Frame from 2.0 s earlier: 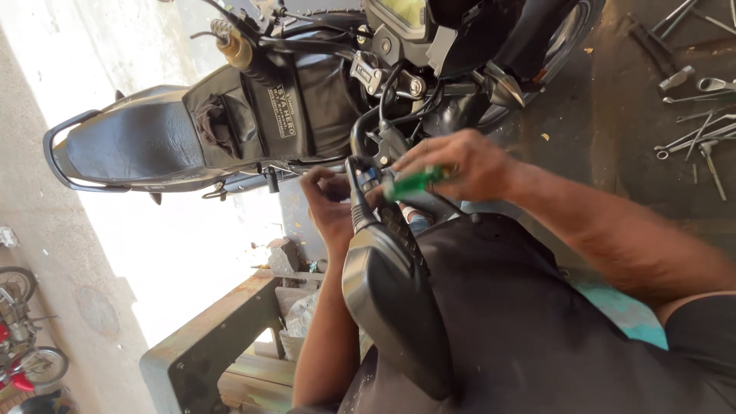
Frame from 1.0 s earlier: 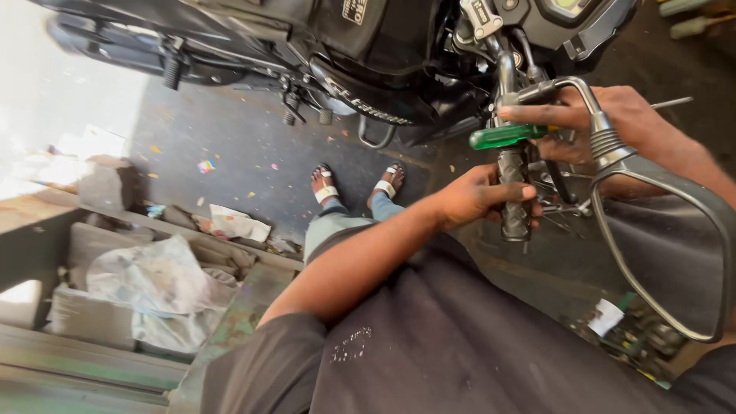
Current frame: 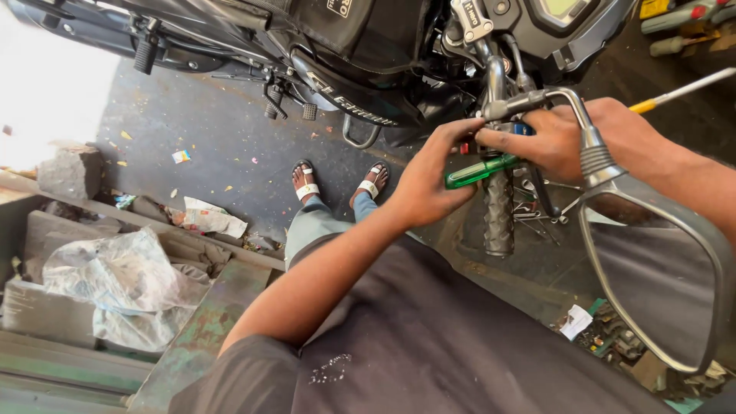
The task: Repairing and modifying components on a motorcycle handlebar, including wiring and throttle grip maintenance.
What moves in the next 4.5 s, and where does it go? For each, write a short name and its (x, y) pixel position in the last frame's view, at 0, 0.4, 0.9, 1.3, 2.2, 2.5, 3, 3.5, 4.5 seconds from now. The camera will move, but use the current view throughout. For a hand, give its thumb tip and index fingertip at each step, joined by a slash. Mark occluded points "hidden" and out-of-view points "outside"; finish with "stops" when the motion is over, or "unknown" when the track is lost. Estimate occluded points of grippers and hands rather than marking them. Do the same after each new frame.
green screwdriver handle: (480, 170) (490, 171) (501, 181) (498, 179) (547, 132) outside outside outside outside
yellow screwdriver shaft: (639, 107) (650, 95) (658, 97) (658, 98) (567, 167) (661, 206) (662, 160) (698, 101) (657, 85)
black switch housing with blue and red buttons: (500, 136) (502, 137) (507, 146) (509, 144) (518, 142) (507, 137) (523, 129) (472, 126) (481, 142)
left hand: (468, 180)/(469, 115) (477, 159)/(489, 121) (468, 158)/(490, 122) (468, 157)/(486, 124) (510, 158)/(505, 125) (496, 154)/(490, 114) (519, 141)/(507, 107) (470, 118)/(443, 95) (455, 100)/(427, 67)
right hand: (533, 146)/(482, 136) (543, 146)/(486, 134) (561, 154)/(499, 142) (565, 154)/(490, 140) (544, 156)/(557, 136) (692, 174)/(697, 155) (695, 166)/(714, 155) (694, 102)/outside (649, 102)/(661, 65)

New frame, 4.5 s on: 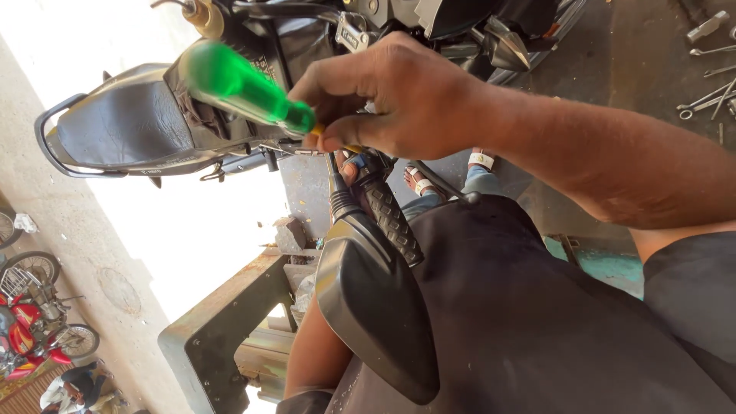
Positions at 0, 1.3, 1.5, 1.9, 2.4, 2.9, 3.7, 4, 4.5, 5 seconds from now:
green screwdriver handle: (241, 86) (297, 110) (350, 126) (352, 132) (372, 128) (328, 81) (338, 191) (327, 181) (337, 200) (339, 203)
yellow screwdriver shaft: (322, 132) (506, 153) (505, 149) (491, 130) (466, 147) (453, 157) (425, 146) (407, 167) (410, 174) (442, 250)
black throttle grip: (393, 223) (393, 223) (393, 223) (393, 223) (393, 223) (393, 223) (393, 223) (393, 223) (393, 223) (419, 236)
black switch housing with blue and red buttons: (369, 168) (367, 178) (367, 178) (367, 178) (367, 178) (367, 178) (372, 174) (364, 184) (369, 182) (370, 184)
left hand: (299, 166)/(286, 142) (321, 131)/(316, 120) (360, 151)/(351, 138) (363, 156)/(347, 144) (362, 173)/(369, 142) (354, 131)/(349, 115) (361, 183)/(365, 157) (354, 185)/(360, 169) (364, 200)/(348, 177) (366, 200)/(351, 177)
right hand: (327, 150)/(300, 122) (452, 163)/(427, 152) (442, 165)/(422, 150) (441, 152)/(412, 143) (425, 166)/(403, 153) (412, 175)/(407, 148) (403, 180)/(393, 146) (392, 193)/(392, 157) (393, 191)/(408, 155) (410, 253)/(433, 216)

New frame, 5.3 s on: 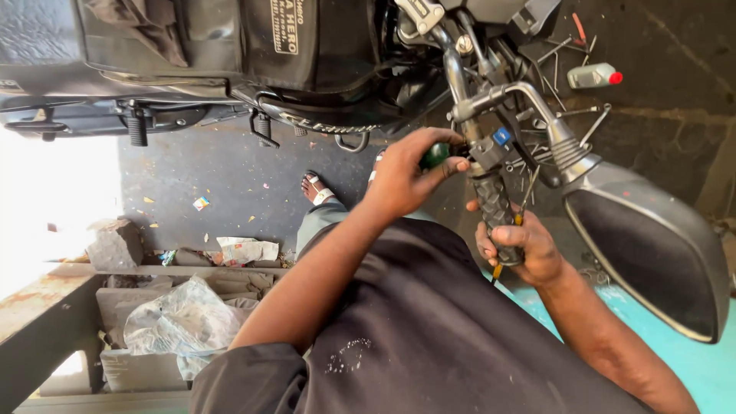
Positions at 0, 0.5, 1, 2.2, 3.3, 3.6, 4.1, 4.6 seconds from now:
green screwdriver handle: (435, 154) (441, 162) (437, 162) (219, 17) (248, 52) stops
yellow screwdriver shaft: (507, 246) (543, 230) (541, 173) (448, 210) (292, 54) stops
black switch housing with blue and red buttons: (489, 151) (486, 155) (480, 156) (486, 129) (486, 129) (486, 129) (532, 151) (557, 159)
grey-brown cloth rag: (138, 25) (138, 25) (138, 25) (138, 25) outside (228, 56) stops
left hand: (464, 166)/(455, 138) (464, 179)/(460, 146) (452, 166)/(448, 145) (218, 8)/(230, 28) (220, 15)/(198, 2) (205, 30)/(194, 26) (522, 192)/(516, 137) (538, 181)/(526, 147)
right hand: (497, 232)/(471, 208) (486, 214)/(505, 192) (476, 176)/(494, 135) (424, 207)/(426, 190) (283, 45)/(288, 30) (340, 143)/(347, 137) (534, 181)/(561, 143) (536, 231)/(585, 193)

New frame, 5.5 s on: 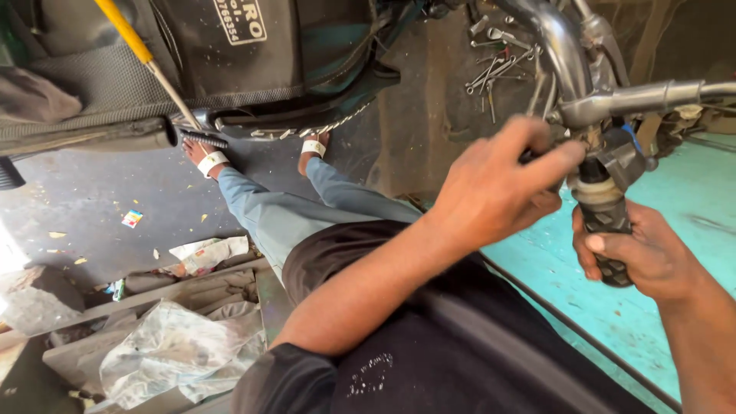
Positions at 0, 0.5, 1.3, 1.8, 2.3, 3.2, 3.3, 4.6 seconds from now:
green screwdriver handle: (9, 40) (9, 40) (9, 40) (9, 40) (9, 40) (9, 40) (9, 40) outside
black throttle grip: (606, 230) (602, 223) (606, 228) (591, 236) (613, 268) (481, 197) (459, 205) outside
black switch housing with blue and red buttons: (592, 159) (576, 147) (568, 156) (563, 164) (505, 130) (413, 133) (406, 163) hidden
left hand: (544, 192)/(579, 147) (549, 184)/(567, 150) (553, 180)/(567, 160) (549, 197)/(564, 166) (493, 156)/(478, 116) (395, 130)/(386, 128) (381, 156)/(384, 141) outside
right hand: (593, 241)/(580, 230) (605, 247)/(585, 238) (587, 250)/(590, 239) (615, 253)/(584, 246) (583, 271)/(584, 231) (465, 213)/(465, 178) (439, 223)/(445, 175) outside

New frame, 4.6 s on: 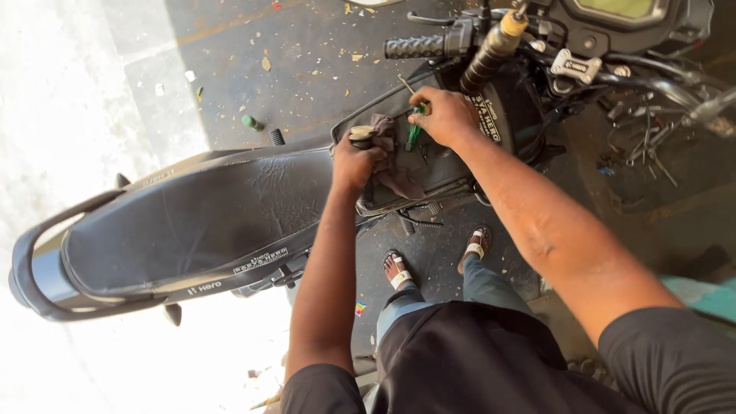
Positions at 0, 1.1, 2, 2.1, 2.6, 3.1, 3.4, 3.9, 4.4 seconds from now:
green screwdriver handle: (414, 131) (359, 101) stops
black throttle grip: (361, 147) (538, 215) (640, 213) (637, 210) (585, 214) (614, 212) (646, 202) (671, 196) (678, 221)
grey-brown cloth rag: (390, 155) (710, 148) (688, 130) (680, 132) (726, 110) outside outside (615, 183) outside
left hand: (381, 154)/(370, 134) (573, 223)/(576, 177) (664, 219)/(652, 210) (660, 214)/(652, 204) (601, 218)/(597, 210) (634, 220)/(623, 213) (673, 221)/(652, 193) (665, 209)/(675, 186) (695, 264)/(674, 253)
right hand: (410, 121)/(417, 103) outside (722, 97)/(727, 100) (707, 104)/(705, 117) (724, 117)/outside outside outside (674, 247)/(688, 224) outside

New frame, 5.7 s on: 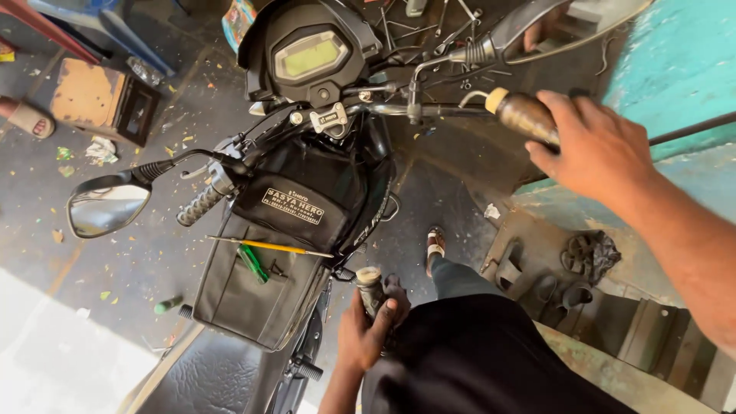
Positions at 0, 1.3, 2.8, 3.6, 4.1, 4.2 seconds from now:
black throttle grip: (373, 296) (365, 299) (509, 244) (611, 237) (674, 167) (688, 160)
grey-brown cloth rag: (394, 301) (387, 300) (493, 249) (643, 245) (657, 101) (673, 94)
oil bottle with bent spout: (531, 118) (532, 94) outside outside outside outside
left hand: (394, 299)/(377, 289) (385, 305)/(368, 292) (531, 268)/(489, 232) (632, 249)/(609, 227) (657, 184)/(683, 138) (667, 181)/(703, 131)
right hand: (532, 151)/(549, 90) (528, 129)/(539, 76) (651, 257)/(649, 205) outside outside outside

